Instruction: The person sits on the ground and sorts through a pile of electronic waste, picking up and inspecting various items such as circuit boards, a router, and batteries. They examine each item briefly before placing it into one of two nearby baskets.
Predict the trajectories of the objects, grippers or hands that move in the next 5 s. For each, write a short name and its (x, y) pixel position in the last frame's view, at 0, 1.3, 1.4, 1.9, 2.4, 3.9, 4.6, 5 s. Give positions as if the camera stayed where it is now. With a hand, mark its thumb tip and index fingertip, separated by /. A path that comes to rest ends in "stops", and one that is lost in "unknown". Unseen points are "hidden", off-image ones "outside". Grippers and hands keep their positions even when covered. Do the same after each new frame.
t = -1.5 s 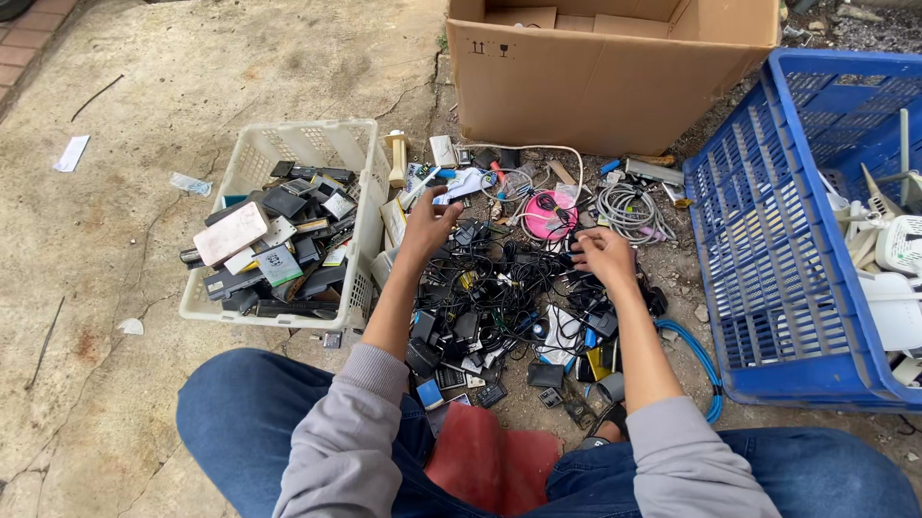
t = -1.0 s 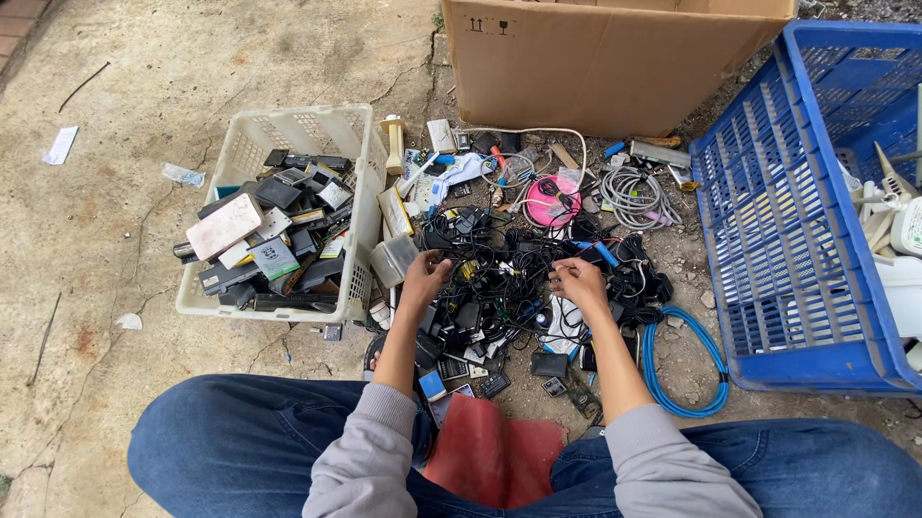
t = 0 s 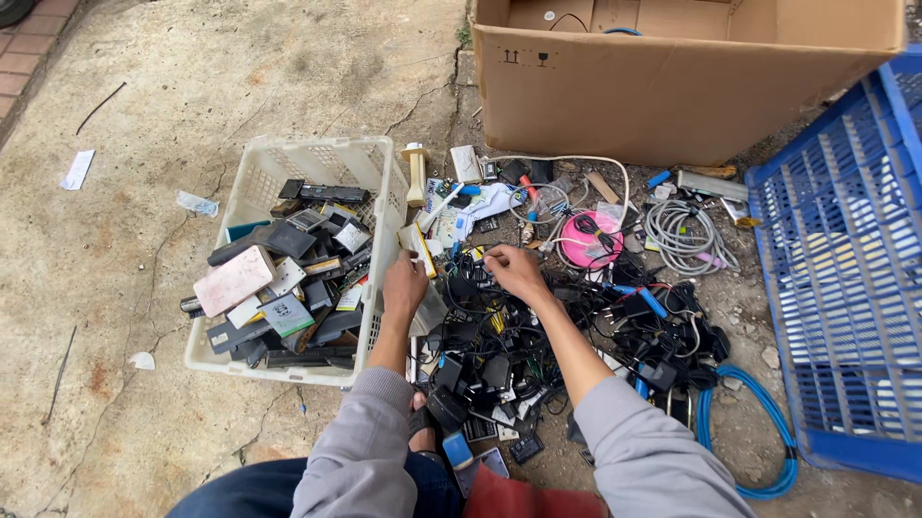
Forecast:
small green circuit board: hidden (608, 167) (643, 149) (775, 214) (782, 209) (783, 222) (718, 330) (743, 362)
left hand: (419, 262)/(415, 257) (587, 192)/(583, 178) (619, 180)/(610, 162) (717, 267)/(710, 220) (716, 262)/(716, 218) (720, 279)/(719, 229) (672, 381)/(669, 335) (698, 410)/(700, 365)
right hand: (488, 259)/(486, 255) (638, 170)/(631, 158) (676, 172)/(671, 155) (834, 269)/(815, 242) (829, 267)/(819, 241) (826, 276)/(816, 253) (770, 376)/(749, 350) (792, 414)/(771, 381)

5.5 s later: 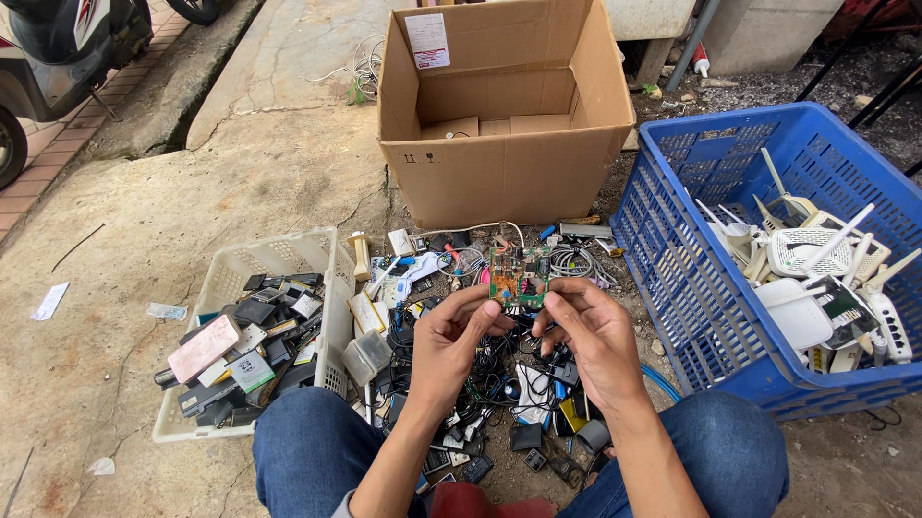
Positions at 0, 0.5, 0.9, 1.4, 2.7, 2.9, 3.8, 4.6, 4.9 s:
left hand: (499, 307)/(501, 285) (498, 307)/(499, 285) (497, 306)/(498, 285) (493, 313)/(492, 289) (483, 300)/(496, 293) stops
right hand: (550, 298)/(544, 288) (550, 300)/(543, 288) (549, 300)/(542, 288) (560, 300)/(560, 257) (543, 294)/(543, 277) stops

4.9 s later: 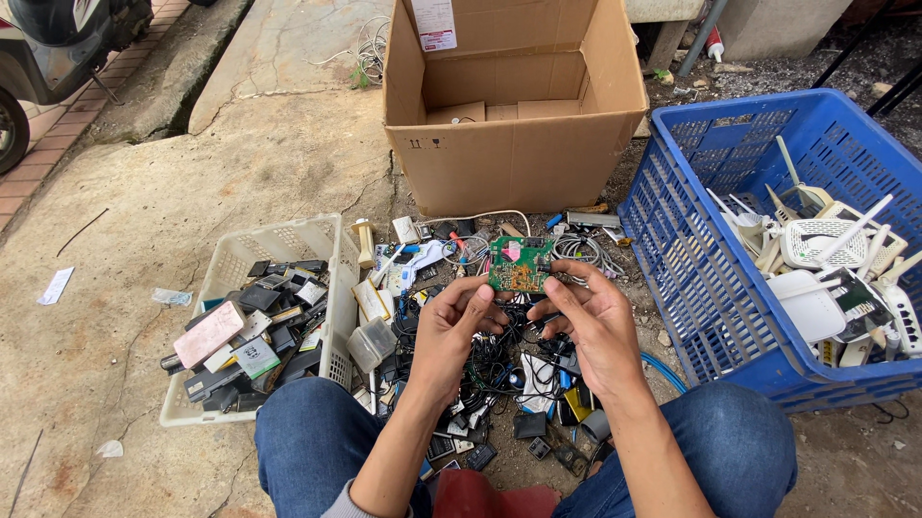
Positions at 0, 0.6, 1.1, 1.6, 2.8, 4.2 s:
small green circuit board: (520, 265) (516, 265) (374, 268) (282, 333) (288, 304) (288, 304)
left hand: (487, 288)/(499, 277) (478, 288)/(491, 278) (338, 295)/(338, 284) (228, 335)/(194, 323) (494, 339)/(493, 330) (504, 391)/(483, 373)
right hand: (549, 282)/(550, 266) (542, 285)/(542, 266) (384, 277)/(388, 264) (280, 324)/(283, 312) (535, 347)/(531, 341) (566, 357)/(573, 367)

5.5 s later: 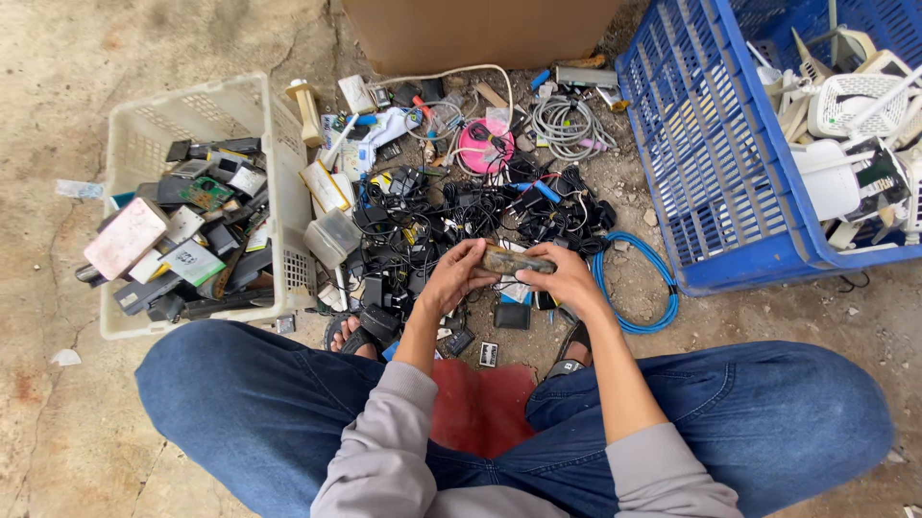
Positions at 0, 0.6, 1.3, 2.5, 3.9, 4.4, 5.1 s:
long rusty battery pack: (516, 262) (484, 73) (499, 92) (495, 134) (485, 113) (485, 114) (498, 123)
left hand: (484, 241)/(492, 243) (418, 70)/(419, 36) (429, 111)/(415, 64) (418, 148)/(418, 121) (412, 140)/(399, 95) (413, 140)/(405, 105) (419, 147)/(411, 102)
right hand: (519, 274)/(526, 253) (549, 77)/(552, 61) (589, 90)/(573, 67) (579, 138)/(557, 122) (561, 145)/(554, 117) (563, 146)/(557, 117) (568, 142)/(568, 102)

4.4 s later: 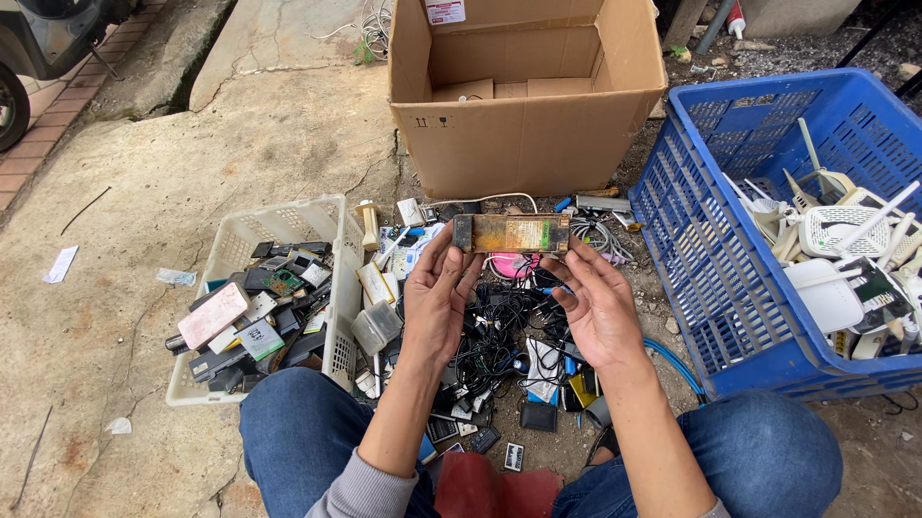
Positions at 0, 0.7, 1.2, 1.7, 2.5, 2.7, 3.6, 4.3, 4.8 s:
long rusty battery pack: (511, 233) (521, 239) (517, 239) (513, 238) (394, 278) (336, 322) (278, 306) (290, 302) (290, 302)
left hand: (458, 249)/(453, 226) (463, 255)/(459, 224) (462, 255)/(455, 224) (456, 255)/(450, 225) (353, 300)/(352, 284) (302, 338)/(309, 338) (238, 300)/(234, 288) (317, 291)/(315, 284) (448, 286)/(448, 279)
right hand: (573, 258)/(568, 237) (575, 254)/(576, 226) (570, 253)/(566, 227) (565, 253)/(560, 227) (437, 275)/(432, 266) (362, 307)/(366, 300) (316, 292)/(314, 288) (439, 252)/(434, 246) (550, 304)/(542, 298)

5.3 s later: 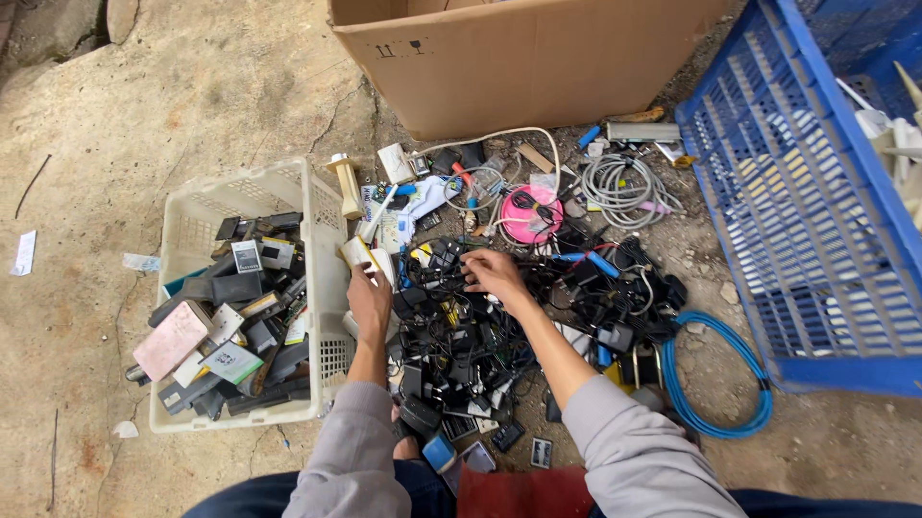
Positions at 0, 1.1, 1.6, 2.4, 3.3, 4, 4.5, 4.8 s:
white router with two antennas: hidden (399, 250) (468, 168) (529, 187) (522, 172) stops
left hand: (375, 273)/(369, 263) (375, 299)/(374, 298) (446, 216)/(447, 190) (443, 220)/(437, 136) (422, 200)/(442, 149) (437, 200)/(446, 150) stops
right hand: (468, 260)/(460, 258) (405, 244)/(422, 241) (498, 180)/(505, 166) (623, 190)/(587, 175) (640, 196)/(586, 160) (639, 193)/(595, 164) stops

